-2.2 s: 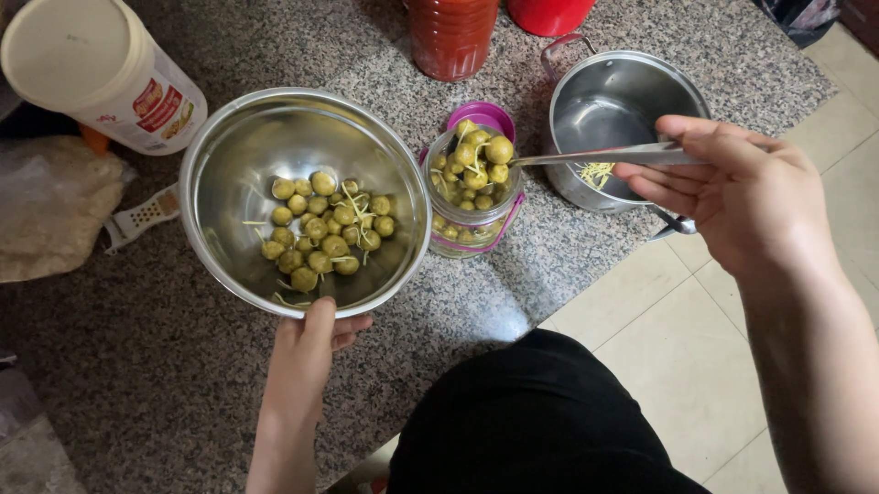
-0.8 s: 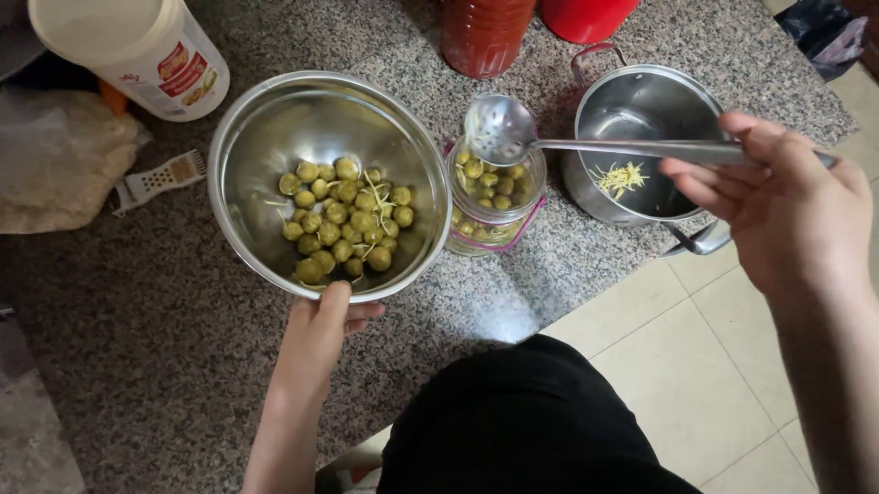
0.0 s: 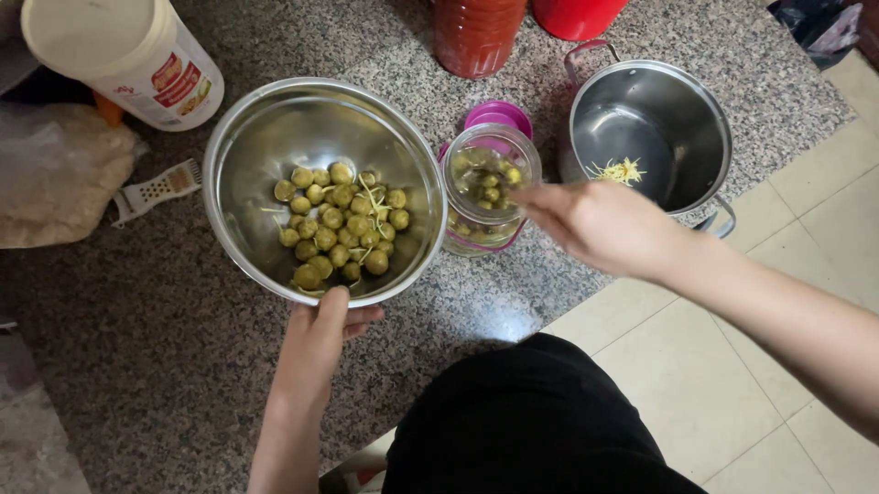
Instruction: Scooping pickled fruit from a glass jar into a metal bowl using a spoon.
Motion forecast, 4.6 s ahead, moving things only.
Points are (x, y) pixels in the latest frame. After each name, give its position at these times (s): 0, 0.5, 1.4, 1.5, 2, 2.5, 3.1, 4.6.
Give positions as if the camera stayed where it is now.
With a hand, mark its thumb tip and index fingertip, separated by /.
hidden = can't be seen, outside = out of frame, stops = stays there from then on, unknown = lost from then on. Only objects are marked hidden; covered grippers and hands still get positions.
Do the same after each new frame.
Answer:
long slotted metal spoon: (519, 196) (548, 168) (564, 160) (560, 169) (558, 177) (562, 184) (600, 165) (602, 161)
right hand: (537, 217)/(515, 197) (567, 141)/(558, 152) (612, 124)/(586, 139) (610, 130)/(585, 147) (612, 149)/(583, 157) (609, 164)/(580, 168) (676, 129)/(647, 136) (703, 121)/(674, 129)

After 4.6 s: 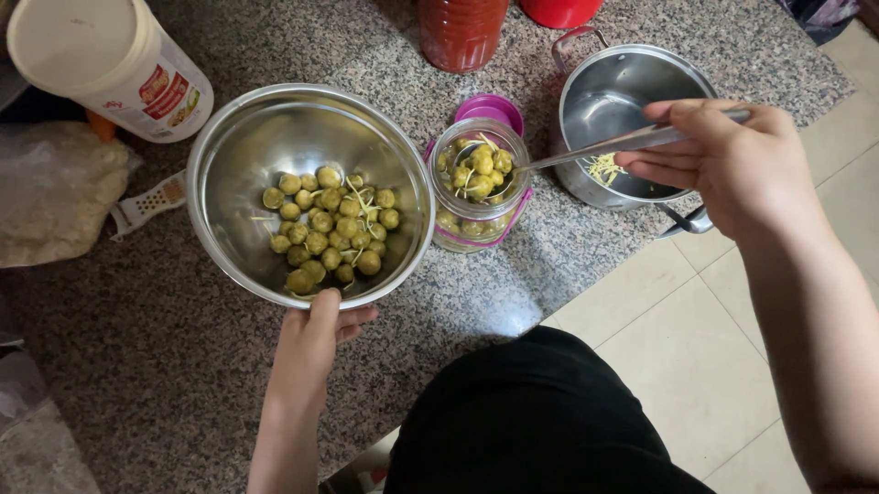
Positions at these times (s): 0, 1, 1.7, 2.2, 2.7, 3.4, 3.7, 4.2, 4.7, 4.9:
stainless steel bowl: (310, 196) (295, 178) (281, 202) (247, 216) (266, 228) (270, 228) (267, 233) (264, 234) (269, 229) (269, 228)
long slotted metal spoon: (588, 151) (572, 135) (470, 143) (439, 208) (432, 212) (466, 185) (476, 185) (497, 169) (498, 183) (499, 183)
left hand: (330, 300)/(352, 285) (310, 285)/(334, 270) (301, 305)/(321, 281) (278, 320)/(297, 296) (292, 318)/(301, 308) (297, 317)/(305, 304) (293, 326)/(310, 308) (293, 332)/(318, 312) (297, 328)/(322, 312) (297, 326)/(327, 315)
right hand: (685, 108)/(657, 117) (697, 107)/(664, 110) (591, 141)/(568, 132) (520, 263)/(474, 253) (486, 235)/(457, 240) (487, 160)/(498, 184) (514, 143)/(510, 159) (545, 118)/(539, 140) (558, 139)/(546, 161) (560, 143)/(548, 165)

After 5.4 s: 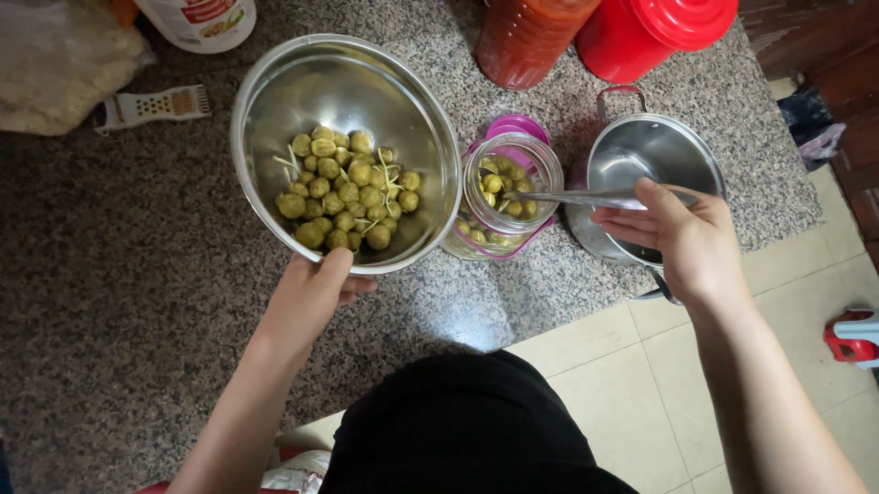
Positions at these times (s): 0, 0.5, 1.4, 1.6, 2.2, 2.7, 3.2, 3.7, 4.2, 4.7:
stainless steel bowl: (346, 154) (350, 150) (359, 140) (373, 150) (329, 152) (321, 153) stops
long slotted metal spoon: (577, 198) (584, 197) (571, 153) (446, 179) (620, 197) (511, 210) (525, 187) (544, 196) (552, 194) (571, 190)
left hand: (344, 260)/(360, 251) (342, 256)/(358, 246) (346, 243)/(363, 227) (358, 247)/(377, 231) (324, 259)/(341, 244) (319, 260)/(330, 246) (321, 260)/(331, 251) (316, 264)/(343, 265) stops
right hand: (649, 186)/(627, 199) (663, 187)/(638, 199) (680, 184)/(658, 186) (527, 233)/(515, 224) (720, 210)/(681, 224) (545, 262)/(536, 223) (558, 190)/(551, 193) (592, 172)/(577, 180) (614, 171)/(596, 179) (652, 175)/(631, 184)

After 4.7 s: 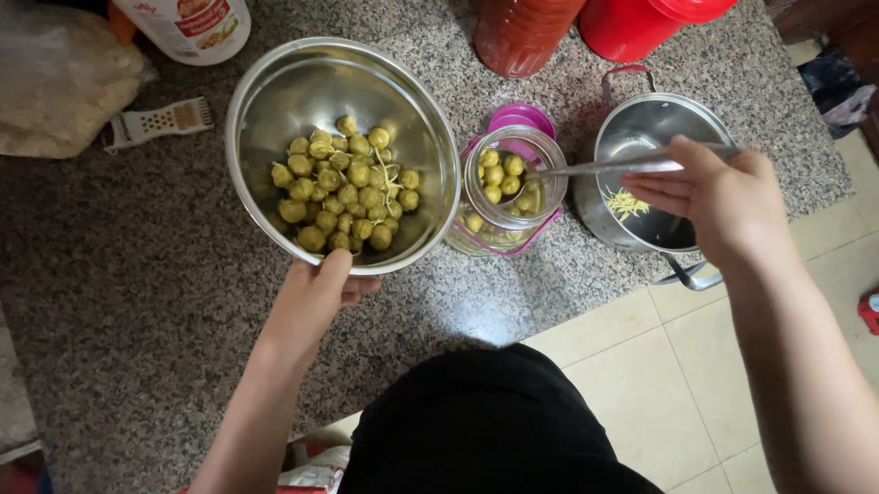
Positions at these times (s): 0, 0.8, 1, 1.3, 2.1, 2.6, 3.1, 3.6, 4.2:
long slotted metal spoon: (597, 167) (585, 181) (579, 186) (580, 186) (605, 185) (632, 162) (471, 179) (662, 176) (553, 189)
left hand: (345, 261)/(369, 261) (346, 259)/(370, 257) (346, 258)/(371, 259) (344, 259)/(367, 253) (342, 259)/(364, 256) (339, 256)/(363, 258) (351, 263)/(374, 264) (345, 257)/(365, 250) (346, 249)/(351, 243)
right hand: (683, 143)/(662, 155) (667, 168)/(633, 180) (662, 171)/(627, 187) (664, 174)/(628, 189) (702, 176)/(666, 192) (756, 165)/(719, 178) (541, 219)/(521, 200) (767, 183)/(725, 186) (574, 207)/(565, 196)

